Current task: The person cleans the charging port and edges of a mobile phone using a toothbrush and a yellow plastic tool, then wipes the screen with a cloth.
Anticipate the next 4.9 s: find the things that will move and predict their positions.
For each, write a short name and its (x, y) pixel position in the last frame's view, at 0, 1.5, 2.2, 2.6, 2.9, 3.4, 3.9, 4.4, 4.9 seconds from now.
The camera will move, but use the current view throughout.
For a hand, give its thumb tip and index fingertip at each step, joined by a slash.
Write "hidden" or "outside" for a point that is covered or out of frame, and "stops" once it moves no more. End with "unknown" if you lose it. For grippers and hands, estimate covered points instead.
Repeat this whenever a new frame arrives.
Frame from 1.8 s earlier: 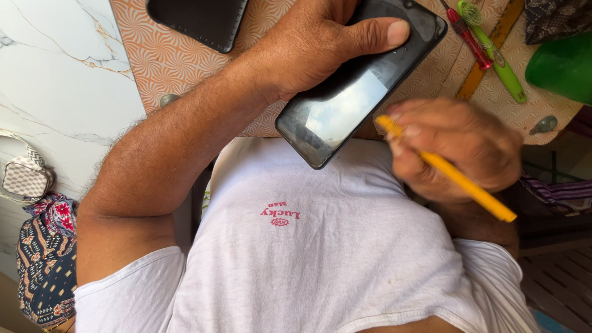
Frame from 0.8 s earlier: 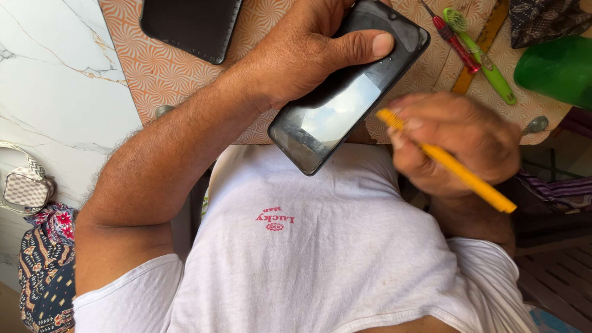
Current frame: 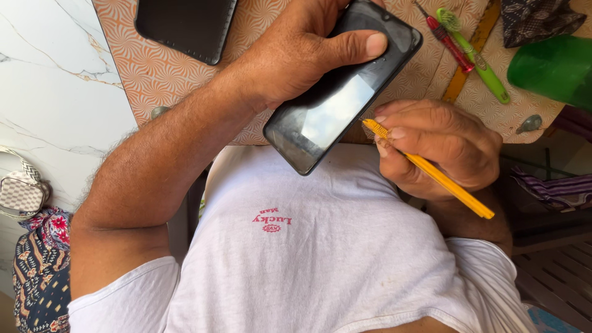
black smartphone: (343, 87) (345, 87) (347, 77) (351, 74) stops
yellow plastic cutter: (428, 168) (415, 140) (363, 131) stops
left hand: (382, 46)/(384, 17) (384, 41)/(382, 18) (380, 25)/outside (378, 20)/(377, 10) (380, 20)/(377, 4) (384, 25)/(381, 0) (381, 20)/(379, 9) (383, 18)/outside (384, 26)/outside
right hand: (379, 144)/(401, 129) (387, 102)/(397, 96) (469, 59)/(474, 41) (363, 122)/(370, 118) (364, 109)/(370, 126) (398, 94)/(379, 109) (380, 97)/(377, 108) (377, 91)/(375, 111) (406, 64)/(379, 88)

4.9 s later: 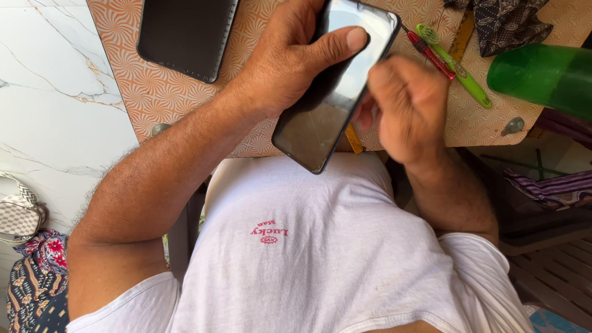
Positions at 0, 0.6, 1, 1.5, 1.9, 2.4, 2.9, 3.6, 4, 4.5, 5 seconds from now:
green toothbrush: (455, 67) (455, 67) (442, 66) (374, 127) (407, 74) (375, 112) (407, 105) (440, 86) (344, 149) (322, 164) (338, 158)
left hand: (361, 40)/(361, 17) (351, 24)/(357, 3) (346, 19)/(353, 25) (347, 21)/(356, 17) (347, 32)/(360, 23) (351, 32)/(362, 14) (354, 44)/(361, 22) (356, 49)/(367, 18) (353, 29)/(362, 41) (339, 25)/(350, 39) (348, 19)/(356, 31)
right hand: (384, 73)/(362, 96) (447, 61)/(445, 56) (456, 82)/(463, 60) (395, 107)/(396, 99) (403, 94)/(395, 87) (410, 93)/(390, 88) (442, 73)/(425, 67) (450, 62)/(444, 57) (391, 111)/(382, 111) (384, 119)/(371, 118) (398, 125)/(382, 118)

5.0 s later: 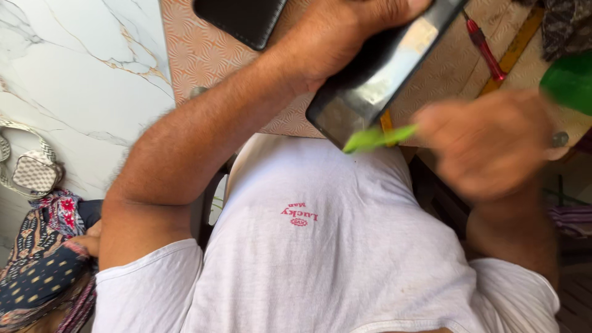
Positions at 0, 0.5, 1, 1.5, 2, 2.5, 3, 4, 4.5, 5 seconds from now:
black smartphone: (387, 60) (379, 59) (385, 65) (381, 70) (382, 70) (387, 54) (380, 57) (374, 50) (371, 42) (417, 22)
yellow plastic cutter: (387, 125) (387, 125) (387, 125) (387, 125) (387, 125) (387, 125) (387, 125) (426, 72) (431, 65) (431, 65)
green toothbrush: (412, 131) (417, 124) (479, 76) (540, 33) (548, 34) (439, 107) (418, 131) (462, 47) stops
left hand: (413, 2)/(416, 17) outside/(404, 18) (425, 10)/outside (428, 19)/outside (429, 25)/outside outside/(409, 6) (392, 1)/(391, 16) outside outside/(374, 4) outside
right hand: (448, 119)/(431, 110) (451, 112)/(429, 107) (500, 80)/(482, 76) (538, 53)/(526, 42) (554, 52)/(543, 36) (463, 108)/(441, 100) (457, 111)/(438, 103) (428, 77)/(437, 57) (355, 145)/(400, 98) (426, 116)/(461, 80)

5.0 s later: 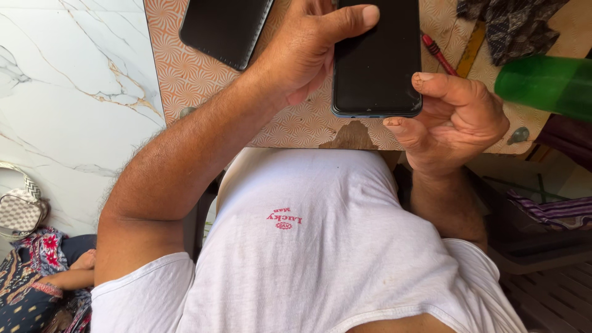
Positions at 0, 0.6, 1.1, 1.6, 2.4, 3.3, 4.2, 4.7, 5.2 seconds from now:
black smartphone: (377, 39) (396, 34) (367, 28) (358, 27) (356, 29) (378, 41) (379, 65) (385, 63) (378, 44)
green toothbrush: (419, 58) (419, 58) (419, 58) (419, 58) (431, 62) (406, 107) (481, 30) (471, 21) (426, 64)
left hand: (373, 11)/(382, 3) (379, 11)/outside outside/(410, 2) outside outside outside/(399, 30) (391, 101)/(414, 52) (384, 77)/(414, 48) outside/(404, 45)
right hand: (394, 120)/(421, 87) (420, 88)/(438, 80) (410, 91)/(416, 84) (400, 83)/(412, 79) (428, 68)/(438, 66) (393, 108)/(394, 105) (468, 25)/(470, 25) (457, 31)/(456, 31) (387, 98)/(382, 92)

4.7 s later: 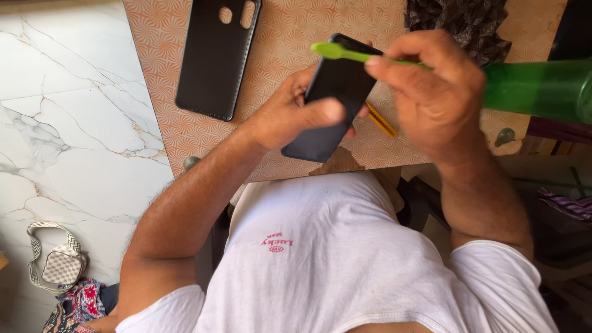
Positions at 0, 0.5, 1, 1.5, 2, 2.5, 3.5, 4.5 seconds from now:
black smartphone: (333, 99) (331, 84) (325, 88) (324, 92) (330, 90) (326, 87) (319, 92) (318, 73)
green toothbrush: (384, 60) (355, 97) (346, 100) (326, 135) (373, 75) (411, 63) (386, 107) (407, 96)
left hand: (329, 111)/(359, 83) (275, 43)/(358, 80) (288, 47)/(352, 90) (309, 58)/(351, 91) (268, 41)/(360, 71) (284, 52)/(356, 76) (328, 73)/(335, 65) (306, 50)/(320, 42)
right hand: (387, 66)/(382, 67) (340, 126)/(333, 123) (345, 117)/(339, 119) (324, 135)/(318, 136) (373, 71)/(372, 79) (414, 62)/(413, 68) (388, 112)/(380, 119) (402, 116)/(407, 102)

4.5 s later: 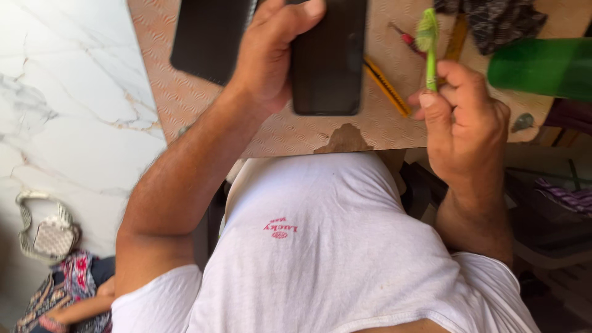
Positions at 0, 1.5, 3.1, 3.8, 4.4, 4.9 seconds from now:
black smartphone: (329, 39) (334, 29) (346, 42) (368, 58) (315, 53) (315, 53)
yellow plastic cutter: (386, 85) (410, 49) (437, 70) stops
green toothbrush: (431, 69) (427, 33) (452, 91) stops
dark patterned cloth: (498, 22) (498, 22) (503, 12) (447, 64) (399, 62) (332, 58)
left hand: (316, 10)/(332, 1) (318, 24)/(327, 12) (346, 57)/(327, 0) (355, 68)/(375, 18) (324, 130)/(285, 58) (314, 123)/(274, 62)
right hand: (423, 93)/(430, 77) (418, 65)/(429, 44) (481, 4)/(502, 4) (454, 63)/(480, 30) (405, 54)/(422, 35) (351, 71)/(341, 49)

